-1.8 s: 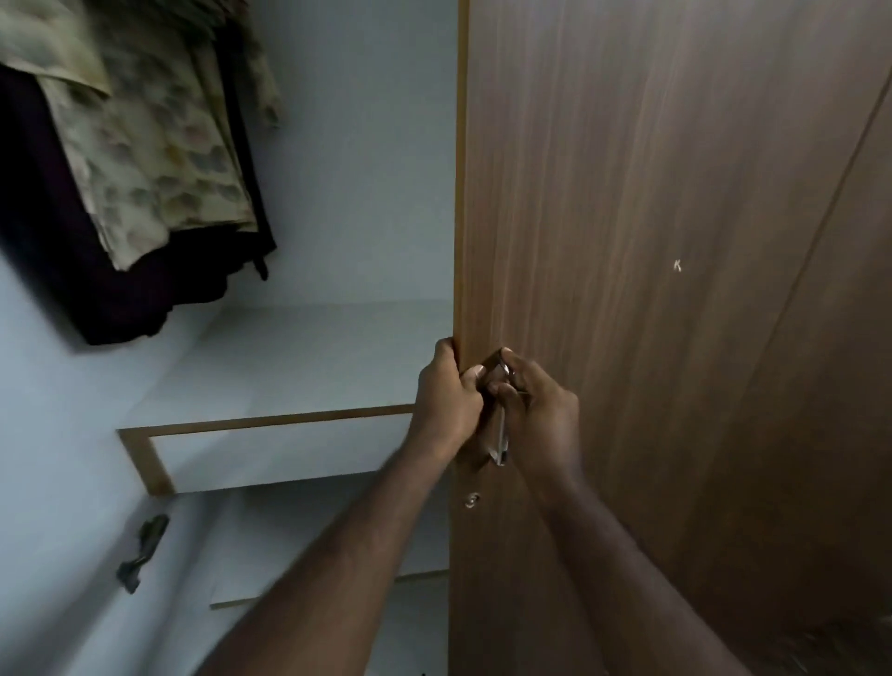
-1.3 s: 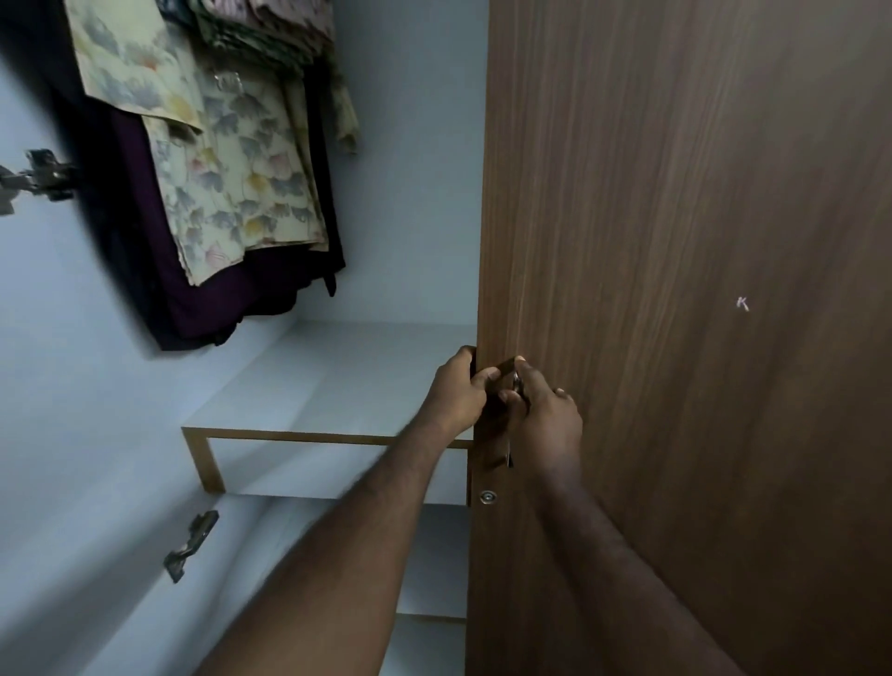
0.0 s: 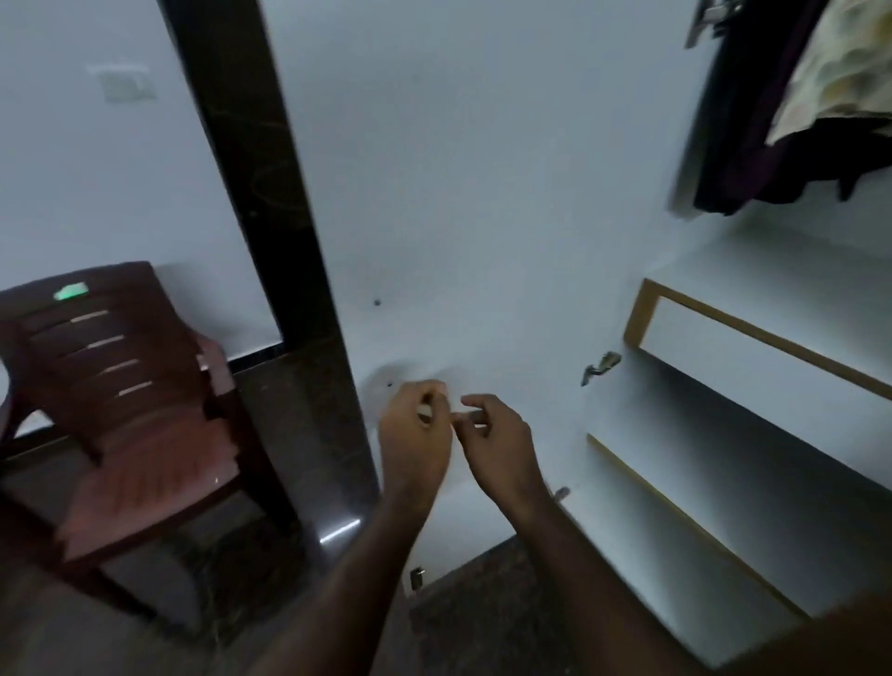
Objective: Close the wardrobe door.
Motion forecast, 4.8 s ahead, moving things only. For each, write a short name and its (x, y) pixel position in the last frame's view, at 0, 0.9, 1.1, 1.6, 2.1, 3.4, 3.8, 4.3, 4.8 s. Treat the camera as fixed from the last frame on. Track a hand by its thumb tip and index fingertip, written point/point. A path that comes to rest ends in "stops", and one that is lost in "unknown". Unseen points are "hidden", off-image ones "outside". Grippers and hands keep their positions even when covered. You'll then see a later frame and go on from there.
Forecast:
plain wooden wardrobe door: (481, 251) (499, 293) (543, 305) (788, 306) outside outside outside outside outside
left hand: (434, 389)/(444, 390) (359, 353)/(386, 402) (444, 371)/(456, 394) (763, 453)/(744, 492) outside outside outside outside outside
right hand: (459, 416)/(460, 402) (385, 425)/(460, 385) (438, 468)/(507, 421) (750, 580)/(887, 590) outside outside outside outside outside

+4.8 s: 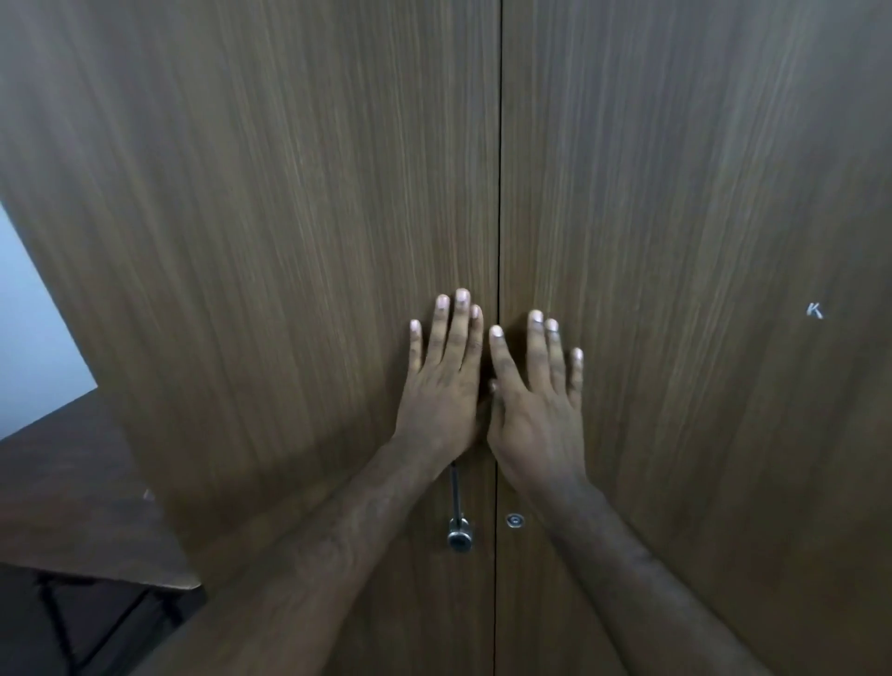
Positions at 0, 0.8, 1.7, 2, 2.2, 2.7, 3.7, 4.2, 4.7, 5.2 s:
left hand: (496, 385)/(472, 309) outside unknown
right hand: (499, 381)/(504, 327) outside unknown

